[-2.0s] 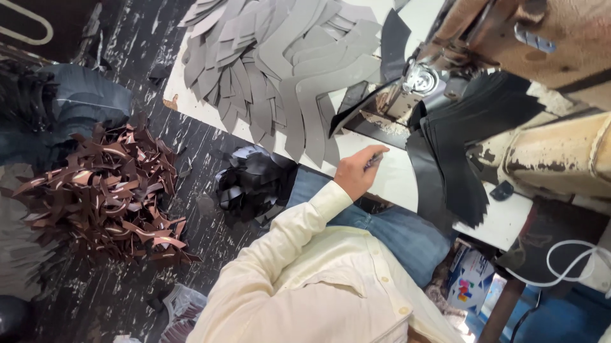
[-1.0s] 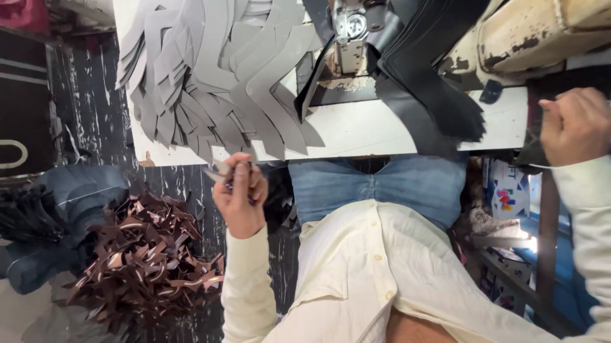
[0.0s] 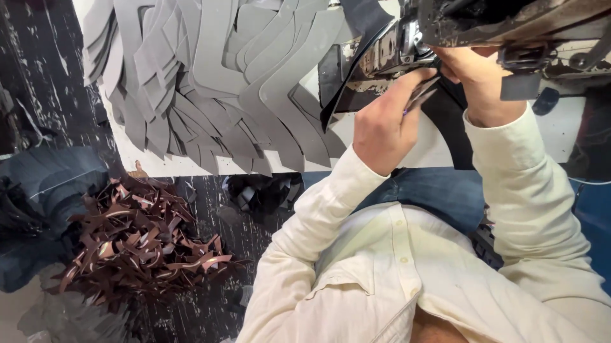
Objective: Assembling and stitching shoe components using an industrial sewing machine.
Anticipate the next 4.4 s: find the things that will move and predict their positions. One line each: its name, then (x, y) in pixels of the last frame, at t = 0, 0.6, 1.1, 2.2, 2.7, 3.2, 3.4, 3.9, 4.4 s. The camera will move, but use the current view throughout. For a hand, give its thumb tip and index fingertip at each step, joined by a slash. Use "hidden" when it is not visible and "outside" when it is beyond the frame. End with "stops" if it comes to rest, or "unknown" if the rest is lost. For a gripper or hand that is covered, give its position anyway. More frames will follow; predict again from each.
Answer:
purple-handled thread snips: (420, 95) (429, 95) hidden (553, 109) (580, 88) hidden hidden hidden hidden
small dark bobbin cover: (546, 101) (546, 101) (546, 101) (546, 101) (535, 96) (528, 91) (531, 92) (534, 97) (449, 27)
left hand: (415, 99)/(423, 71) (413, 94)/(420, 70) (386, 126)/(386, 114) (397, 140)/(402, 126) (408, 71)/(400, 65) (387, 166)/(384, 163) (398, 185)/(395, 180) (400, 180)/(398, 175) (400, 154)/(398, 150)
right hand: (439, 39)/(440, 54) (443, 46)/(438, 54) (400, 166)/(394, 169) (550, 121)/(547, 110) (522, 111)/(544, 102) (516, 107)/(542, 95) (522, 100)/(541, 87) (533, 102)/(534, 100) (471, 30)/(470, 37)

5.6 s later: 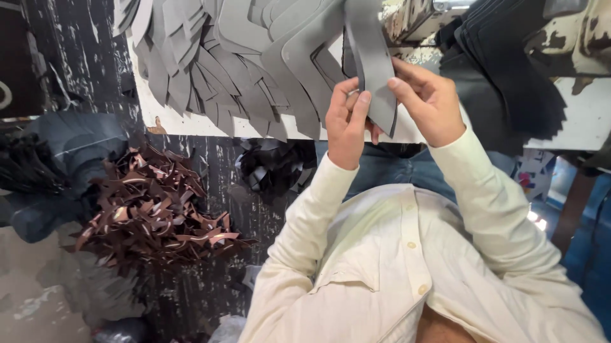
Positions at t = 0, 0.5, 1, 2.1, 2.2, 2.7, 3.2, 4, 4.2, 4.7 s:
layered grey and black shoe piece: (370, 59) (360, 81) (420, 61) (433, 51) (435, 52) (419, 50) (418, 39) (431, 12) outside hidden
black curved shoe piece: hidden hidden hidden hidden hidden hidden hidden hidden (505, 96) (542, 77)
left hand: (365, 93)/(361, 79) (354, 70)/(364, 60) (393, 8)/(398, 2) (424, 42)/outside (423, 46)/(421, 7) (410, 35)/(415, 3) (410, 43)/(415, 4) outside outside (326, 81)/(309, 56)
right hand: (396, 82)/(392, 59) (389, 114)/(388, 111) (495, 43)/(470, 49) (463, 36)/(474, 31) (469, 43)/(475, 35) (414, 84)/(416, 85) (423, 70)/(418, 69) (457, 41)/(450, 43) (519, 41)/(511, 43) (562, 79)/(567, 68)

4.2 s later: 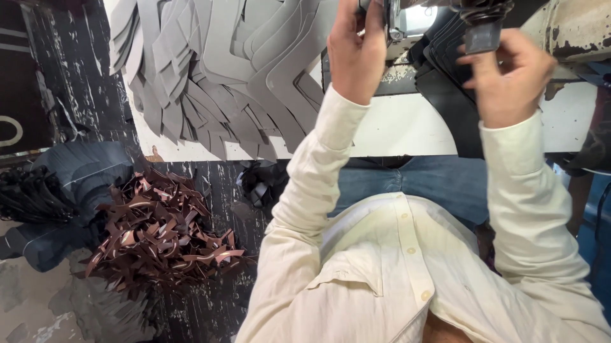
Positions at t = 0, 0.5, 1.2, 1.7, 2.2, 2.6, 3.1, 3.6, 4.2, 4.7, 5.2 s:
grey curved shoe piece: hidden (313, 64) (344, 86) (366, 119) (364, 95) (358, 97) (370, 87) (382, 71) (399, 76) (379, 72) (375, 59)
black curved shoe piece: (468, 91) (514, 68) (373, 125) (382, 142) (344, 67) (363, 156) (380, 139) (398, 99) (363, 23) (364, 18) (350, 63)
left hand: (375, 3)/outside (306, 95)/(285, 74) (330, 106)/(332, 97) (354, 85)/(364, 58) (363, 64)/(365, 40) (372, 49)/(364, 24) (380, 50)/(370, 21) (387, 87)/(374, 56) (374, 25)/outside (370, 22)/outside (368, 64)/(367, 31)
right hand: (471, 38)/(465, 41) (533, 67)/(536, 56) (352, 121)/(352, 115) (382, 166)/(372, 160) (347, 147)/(342, 143) (356, 130)/(357, 126) (385, 110)/(381, 104) (412, 65)/(410, 60) (410, 66)/(415, 62) (394, 78)/(390, 77) (393, 73)/(387, 73)

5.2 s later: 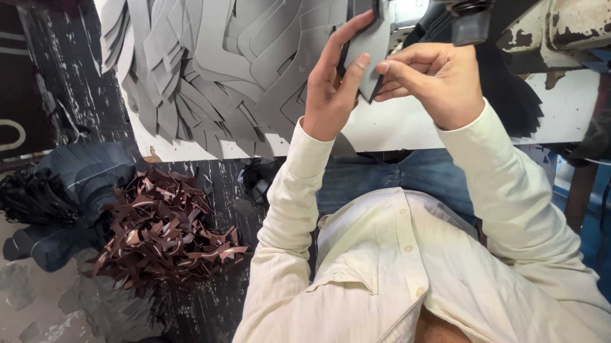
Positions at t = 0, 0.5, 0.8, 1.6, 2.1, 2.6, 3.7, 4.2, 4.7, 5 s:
grey curved shoe piece: (369, 52) (383, 34) hidden hidden hidden hidden hidden hidden hidden hidden
black curved shoe piece: (344, 57) (351, 28) hidden hidden hidden hidden hidden hidden hidden hidden
grey curved shoe piece: hidden (280, 98) (280, 98) (329, 99) (362, 120) (368, 94) (359, 84) (375, 88) (396, 65) (416, 66)
black curved shoe piece: hidden hidden (474, 74) (356, 110) (346, 150) (346, 69) (340, 50) (408, 132) (402, 88) (396, 77)
left hand: (362, 58)/(360, 24) (370, 19)/(369, 8) (362, 17)/(362, 13) (317, 108)/(317, 103) (349, 85)/(361, 62) (368, 67)/(369, 46) (371, 47)/(361, 21) (374, 64)/(363, 33) (384, 70)/(370, 41) (377, 38)/(368, 11)
right hand: (388, 66)/(382, 66) (411, 44)/(402, 46) (493, 64)/(509, 57) (370, 116)/(370, 110) (385, 161)/(374, 154) (350, 152)/(348, 148) (362, 126)/(361, 121) (393, 93)/(389, 90) (430, 49)/(430, 46) (427, 52)/(433, 47)

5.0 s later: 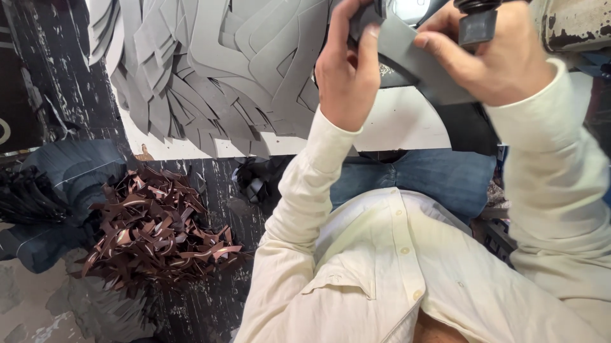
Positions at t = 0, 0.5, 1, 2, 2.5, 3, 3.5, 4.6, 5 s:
grey curved shoe piece: (412, 55) (366, 73) (362, 43) hidden hidden hidden hidden hidden hidden
black curved shoe piece: (391, 67) (344, 33) (334, 50) hidden hidden hidden hidden hidden hidden
grey curved shoe piece: hidden hidden (288, 70) (299, 42) (301, 116) (348, 114) (366, 83) (352, 86) (366, 79)
black curved shoe piece: hidden hidden hidden (505, 63) (390, 74) (341, 138) (346, 65) (337, 45) (401, 113)
left hand: (372, 27)/outside (357, 23)/outside (357, 44)/(353, 10) (317, 69)/(291, 43) (290, 100)/(291, 89) (330, 76)/(354, 53) (357, 63)/(364, 35) (368, 42)/(356, 9) (372, 59)/(357, 28)
right hand: (423, 41)/(429, 36) (383, 66)/(379, 64) (379, 54)/(377, 57) (522, 54)/(522, 49) (390, 93)/(384, 92) (384, 151)/(370, 144) (353, 145)/(348, 139) (365, 112)/(361, 106) (388, 74)/(385, 67)

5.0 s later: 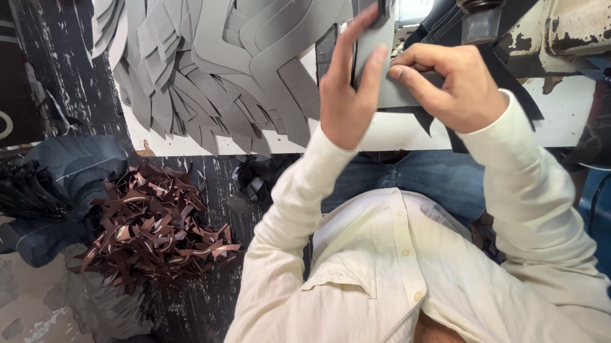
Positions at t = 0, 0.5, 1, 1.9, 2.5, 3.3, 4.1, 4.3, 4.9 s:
grey curved shoe piece: (380, 76) (406, 47) (391, 70) (378, 43) (357, 5) hidden hidden hidden hidden
black curved shoe piece: (411, 112) (413, 69) (363, 9) (352, 38) hidden hidden hidden hidden hidden
grey curved shoe piece: hidden hidden hidden (270, 63) (270, 63) (323, 81) (366, 95) (370, 82) (357, 82)
black curved shoe piece: hidden hidden hidden hidden (466, 85) (356, 91) (372, 126) (375, 115) (348, 148)
left hand: (383, 57)/(370, 25) (389, 52)/(373, 19) (371, 5)/outside (370, 40)/(368, 4) outside (307, 104)/(307, 91) (355, 60)/(363, 27) (363, 57)/(367, 28) (359, 20)/(365, 16)
right hand: (399, 73)/(396, 66) (436, 32)/(445, 27) (401, 57)/(401, 55) (395, 40)/(394, 41) (462, 24)/(454, 28) (373, 101)/(371, 96) (366, 150)/(360, 144) (352, 142)/(347, 136) (352, 124)/(352, 122)

